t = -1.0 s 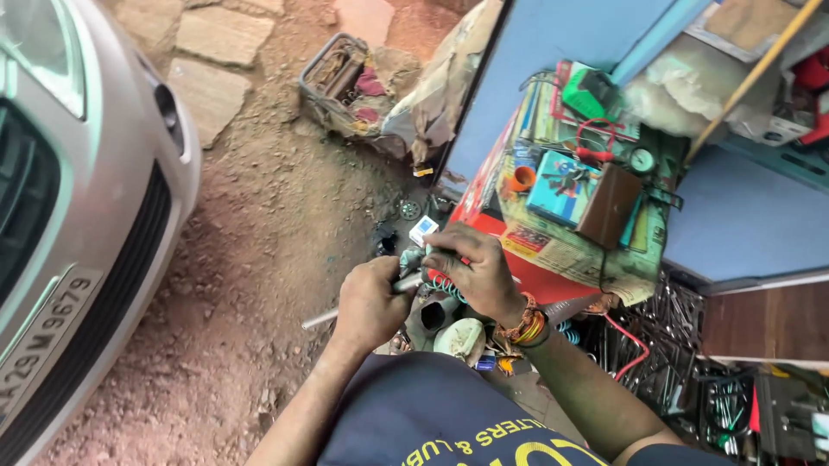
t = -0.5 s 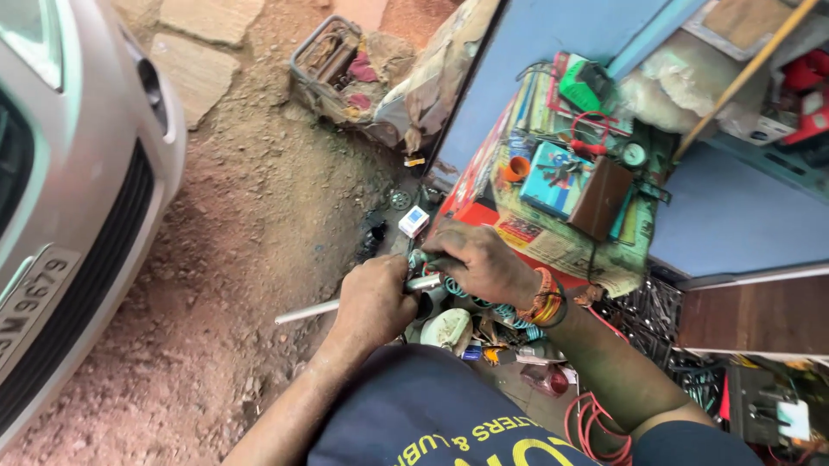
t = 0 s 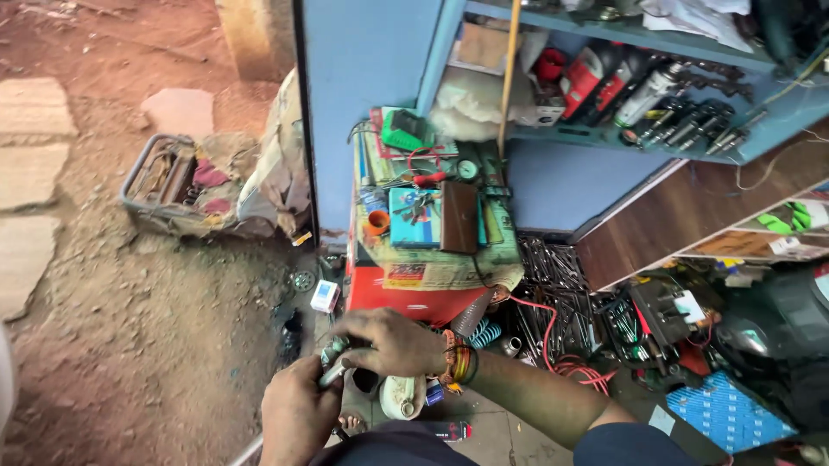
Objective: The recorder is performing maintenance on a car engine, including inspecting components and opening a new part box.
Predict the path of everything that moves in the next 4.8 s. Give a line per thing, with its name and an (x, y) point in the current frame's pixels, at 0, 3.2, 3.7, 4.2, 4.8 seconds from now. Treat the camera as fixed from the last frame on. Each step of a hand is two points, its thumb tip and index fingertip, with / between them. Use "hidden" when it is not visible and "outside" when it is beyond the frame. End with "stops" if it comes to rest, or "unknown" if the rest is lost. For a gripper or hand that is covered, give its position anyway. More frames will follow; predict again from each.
metal T-handle socket wrench: (291, 412) hidden (220, 425) outside outside
pale blue sealant tube: hidden (374, 245) (233, 380) (173, 442) outside
small grey metal engine part: (334, 349) (426, 196) stops
right hand: (333, 361)/(346, 341) (400, 208)/(388, 201) (250, 365)/(247, 363) (168, 429)/(193, 421) (143, 433)/(167, 443)

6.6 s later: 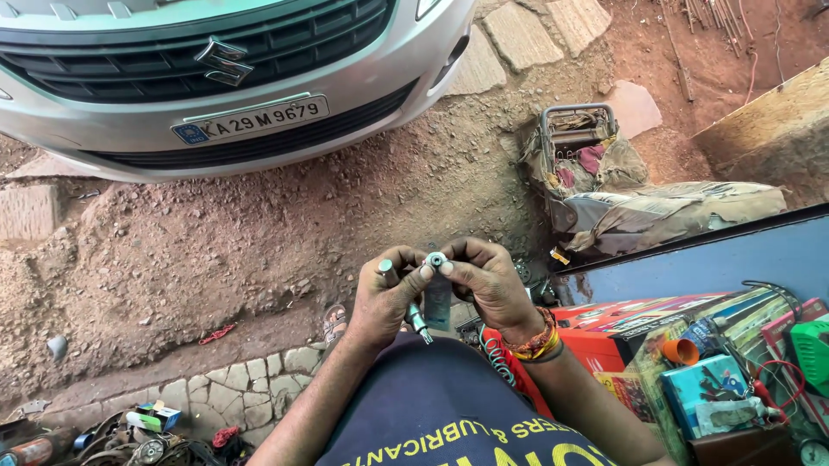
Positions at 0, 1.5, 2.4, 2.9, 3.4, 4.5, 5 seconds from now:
metal T-handle socket wrench: (407, 304) (410, 324) (353, 312) (318, 299) (334, 327) (326, 305) (319, 308)
pale blue sealant tube: (438, 295) (422, 304) (359, 313) (351, 317) (342, 323) (344, 286) (336, 307)
small dark tube cap: hidden (435, 275) (361, 270) (351, 272) (339, 273) (344, 237) (339, 256)
left hand: (429, 268)/(430, 267) (423, 292)/(420, 283) (356, 291)/(350, 291) (323, 293)/(316, 296) (342, 305)/(338, 295) (344, 271)/(340, 279) (336, 282)/(337, 275)
right hand: (445, 264)/(439, 260) (437, 291)/(430, 268) (366, 282)/(366, 268) (329, 288)/(322, 280) (344, 289)/(346, 269) (340, 256)/(338, 249) (328, 264)/(324, 257)

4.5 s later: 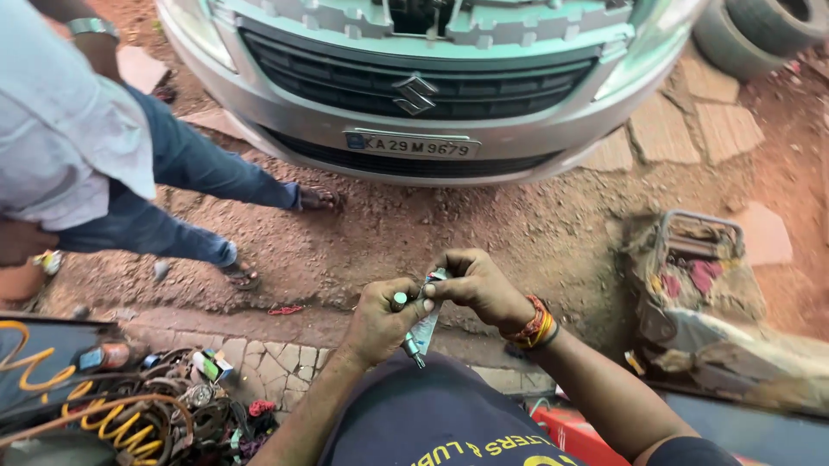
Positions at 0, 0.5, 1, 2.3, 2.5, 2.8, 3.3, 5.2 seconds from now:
metal T-handle socket wrench: (407, 330) (395, 330) (329, 327) (329, 376) (303, 372) (290, 371) (267, 362) (389, 341)
pale blue sealant tube: (426, 317) (413, 334) (352, 340) (349, 368) (322, 362) (309, 361) (286, 355) (395, 328)
small dark tube cap: (438, 274) (428, 289) (369, 307) outside outside outside outside hidden
left hand: (430, 304)/(423, 310) (417, 311)/(417, 305) (360, 310)/(366, 305) (352, 345)/(354, 346) (327, 339)/(331, 338) (314, 340)/(315, 339) (291, 332)/(293, 333) (389, 308)/(389, 318)
right hand: (431, 290)/(429, 284) (418, 294)/(414, 287) (372, 319)/(366, 319) outside outside outside outside (546, 369)/(544, 373)

